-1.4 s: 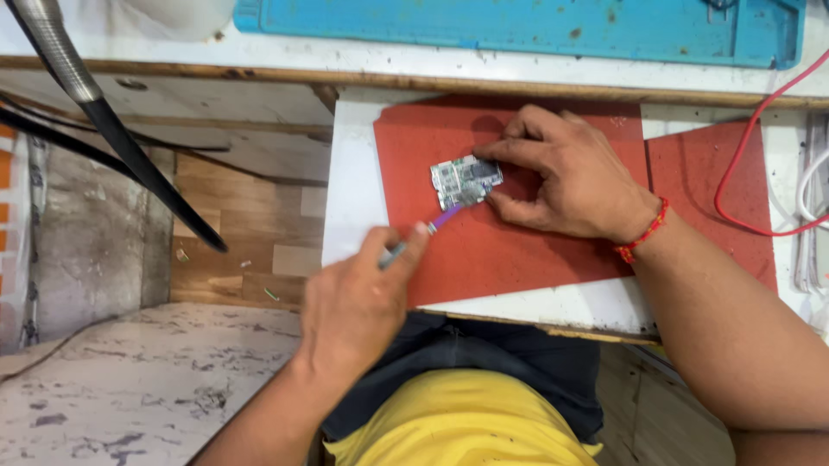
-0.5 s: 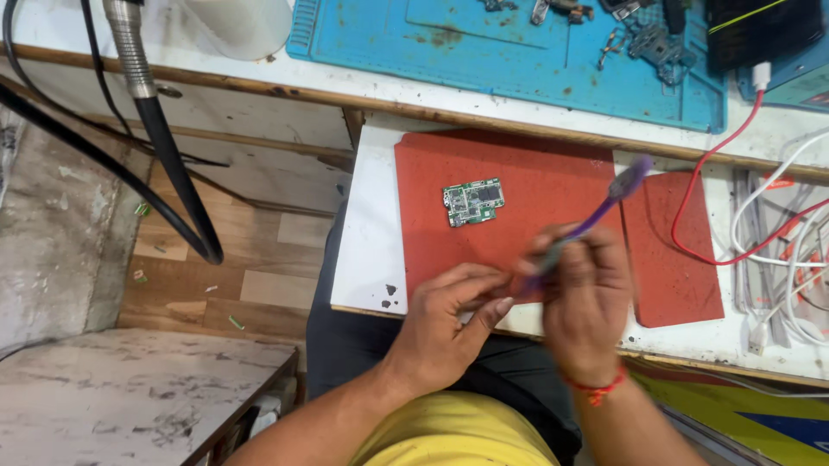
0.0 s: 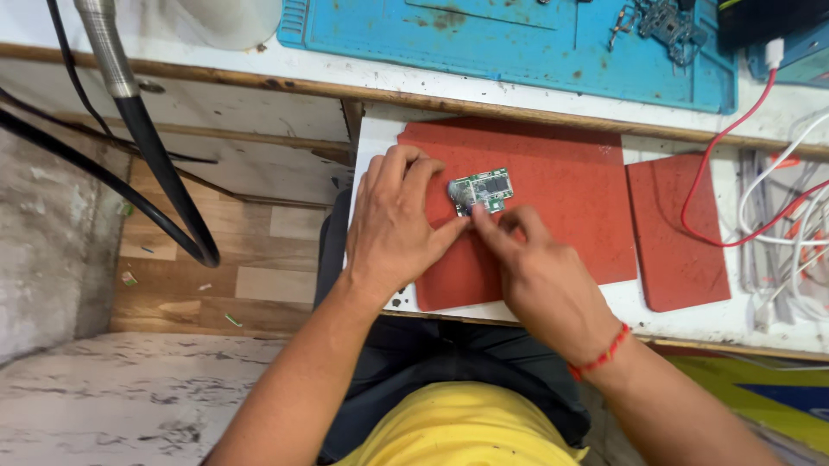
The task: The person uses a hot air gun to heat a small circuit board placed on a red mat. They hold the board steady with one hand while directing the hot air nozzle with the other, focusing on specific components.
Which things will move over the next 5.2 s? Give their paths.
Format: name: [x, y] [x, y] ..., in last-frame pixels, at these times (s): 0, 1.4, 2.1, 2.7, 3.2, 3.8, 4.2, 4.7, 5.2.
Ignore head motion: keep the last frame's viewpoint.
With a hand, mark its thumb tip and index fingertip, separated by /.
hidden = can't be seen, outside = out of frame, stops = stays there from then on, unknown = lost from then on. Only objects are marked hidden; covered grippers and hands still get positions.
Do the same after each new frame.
purple and teal toothbrush: [469, 202] [501, 193] [502, 185] [504, 189] [503, 191] [469, 206] [455, 211] [490, 226] [500, 218]
left hand: [471, 224]/[446, 173] [466, 230]/[446, 187] [469, 230]/[448, 191] [469, 238]/[449, 199] [473, 236]/[447, 197] [474, 239]/[449, 186] [466, 228]/[447, 183] [469, 236]/[450, 195] [470, 234]/[451, 195]
right hand: [519, 262]/[481, 213] [524, 242]/[505, 194] [528, 239]/[506, 193] [530, 234]/[513, 190] [525, 240]/[507, 196] [513, 258]/[480, 211] [507, 265]/[472, 223] [529, 277]/[495, 228] [522, 263]/[503, 219]

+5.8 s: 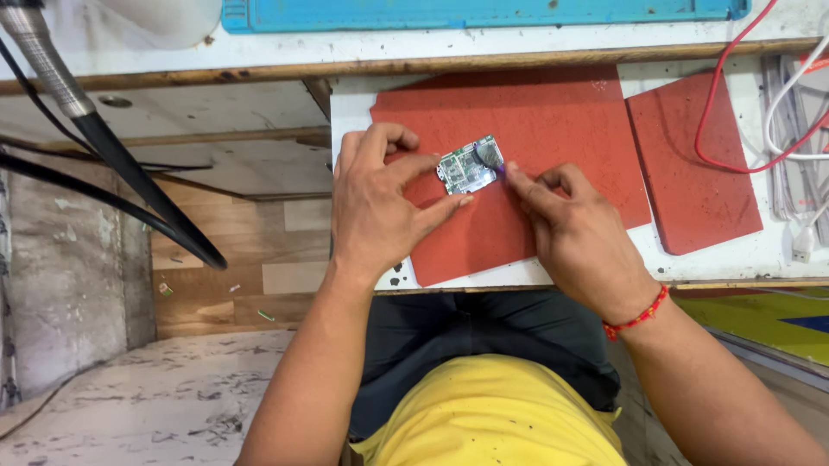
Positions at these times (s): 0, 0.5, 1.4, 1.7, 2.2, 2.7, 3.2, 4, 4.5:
small green circuit board: [469, 167] [477, 161] [475, 148] [470, 155] [463, 160] [453, 178] [449, 181] [437, 170] [442, 165]
purple and teal toothbrush: [500, 168] [491, 162] [482, 166] [497, 165] [476, 168] [472, 180] [476, 157] [478, 145] [444, 179]
left hand: [465, 199]/[438, 159] [466, 199]/[440, 157] [464, 196]/[437, 156] [464, 196]/[437, 156] [460, 198]/[430, 164] [461, 208]/[425, 164] [466, 203]/[425, 154] [465, 201]/[423, 155] [462, 191]/[424, 139]
right hand: [531, 206]/[504, 165] [534, 210]/[498, 168] [529, 217]/[493, 174] [528, 207]/[503, 167] [531, 213]/[486, 167] [517, 217]/[486, 176] [542, 202]/[494, 157] [542, 183]/[490, 145] [529, 213]/[472, 179]

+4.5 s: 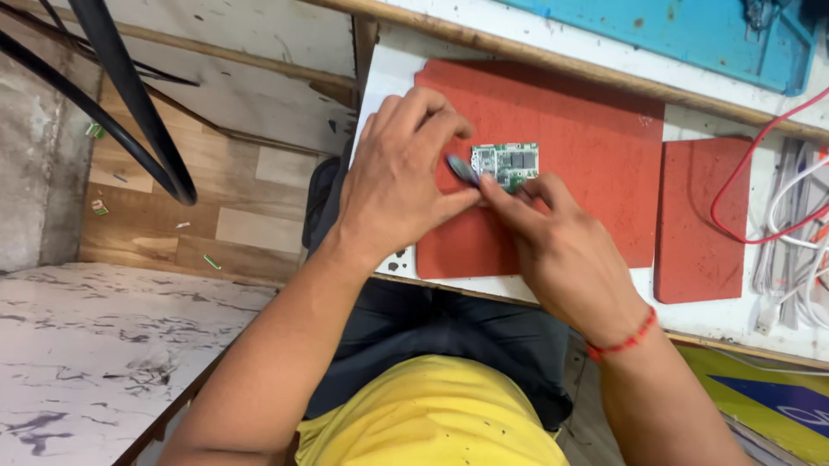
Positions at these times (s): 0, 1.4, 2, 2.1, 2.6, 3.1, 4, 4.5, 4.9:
small green circuit board: [505, 167] [556, 80] [556, 80] [556, 80] [556, 80] [519, 143] [516, 153] [501, 155] [506, 148]
purple and teal toothbrush: [471, 177] [636, 270] [604, 131] stops
black hot air gun with hose: hidden outside [513, 126] [473, 135] [371, 242] [366, 134] [382, 183] [380, 192] [392, 187]
left hand: [479, 193]/[463, 132] outside [410, 290]/[394, 243] [425, 347]/[370, 360] [447, 252]/[462, 231] [440, 118]/[443, 119] [452, 165]/[449, 150] [452, 168]/[450, 153] [465, 171]/[456, 150]
right hand: [531, 232]/[490, 184] [625, 284]/[651, 272] [531, 119]/[545, 74] [498, 146]/[515, 93] [627, 158]/[558, 119] [519, 178]/[498, 116] [512, 169]/[507, 126] [504, 166]/[502, 123] [506, 165]/[505, 124]

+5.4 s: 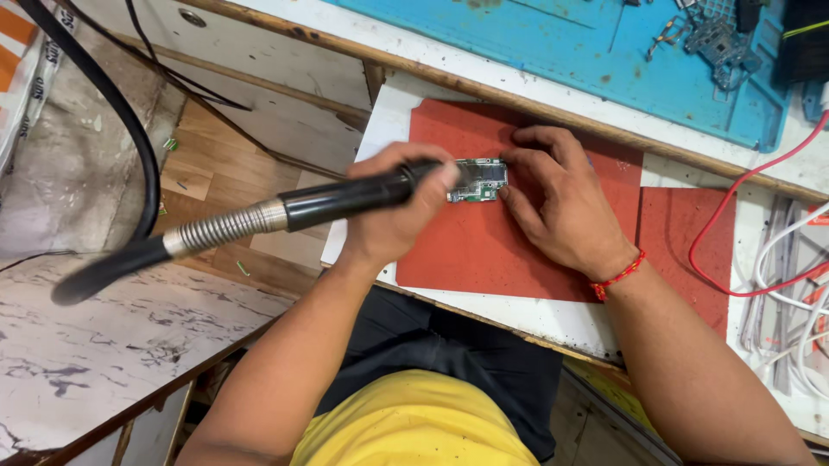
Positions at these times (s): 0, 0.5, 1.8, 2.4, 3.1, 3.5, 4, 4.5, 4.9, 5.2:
small green circuit board: [477, 180] [482, 166] [481, 173] [479, 172] [485, 162] [484, 169] [487, 170] [483, 175] [485, 170] [483, 178]
black hot air gun with hose: [365, 195] [355, 188] [347, 193] [360, 197] [371, 207] [359, 194] [378, 204] [372, 198] [388, 209] [374, 195]
left hand: [449, 172]/[443, 161] [428, 158]/[423, 146] [422, 170]/[420, 159] [442, 180]/[437, 166] [452, 198]/[445, 183] [439, 178]/[437, 164] [462, 195]/[456, 173] [450, 182]/[443, 161] [465, 195]/[456, 171] [454, 174]/[442, 154]

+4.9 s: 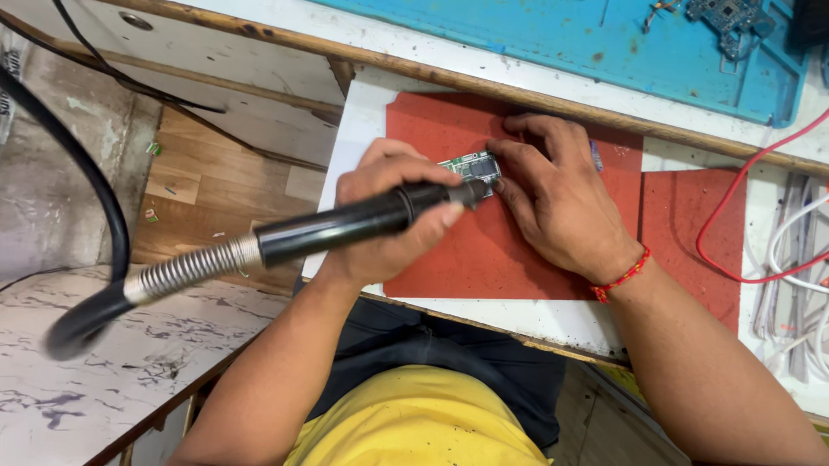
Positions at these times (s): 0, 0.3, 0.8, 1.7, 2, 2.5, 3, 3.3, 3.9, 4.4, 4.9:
small green circuit board: [471, 172] [470, 181] [474, 178] [477, 169] [473, 169] [479, 163] [483, 172] [482, 171] [489, 166] stops
black hot air gun with hose: [367, 219] [351, 204] [354, 208] [339, 206] [363, 225] [350, 209] [328, 198] [349, 210] [329, 196] stops
left hand: [452, 200]/[442, 171] [438, 176]/[426, 152] [448, 191]/[440, 168] [429, 178]/[422, 160] [458, 216]/[449, 185] [445, 199]/[439, 181] [408, 163]/[400, 148] [444, 198]/[440, 175] [406, 162]/[399, 148] [411, 165]/[406, 152] [409, 168]/[405, 152]

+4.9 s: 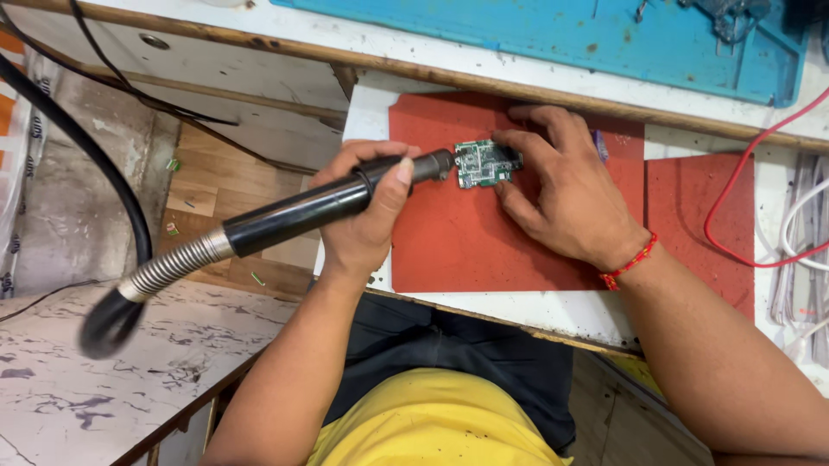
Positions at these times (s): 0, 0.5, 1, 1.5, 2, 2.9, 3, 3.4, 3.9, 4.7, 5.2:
small green circuit board: [487, 163] [489, 163] [483, 165] [480, 162] [480, 162] [476, 167] [473, 175] [470, 168] [468, 177] stops
black hot air gun with hose: [334, 202] [343, 205] [353, 217] [354, 222] [351, 207] [336, 211] [324, 204] [326, 209] [327, 203] [360, 219] [359, 215]
left hand: [407, 169]/[403, 154] [420, 171]/[416, 160] [437, 190]/[430, 168] [436, 203]/[432, 179] [429, 186]/[426, 168] [418, 188]/[422, 177] [398, 165]/[396, 156] [407, 175]/[407, 165] [395, 162]/[389, 149] [446, 205]/[437, 177] [440, 197]/[432, 171]
right hand: [505, 187]/[500, 134] [506, 187]/[502, 134] [503, 192]/[495, 135] [530, 325]/[532, 310] [553, 344]/[548, 321] [493, 196]/[491, 133] [498, 201]/[486, 144] [496, 192]/[490, 133] [505, 190]/[495, 139] [493, 188]/[487, 146] [496, 187]/[489, 144]

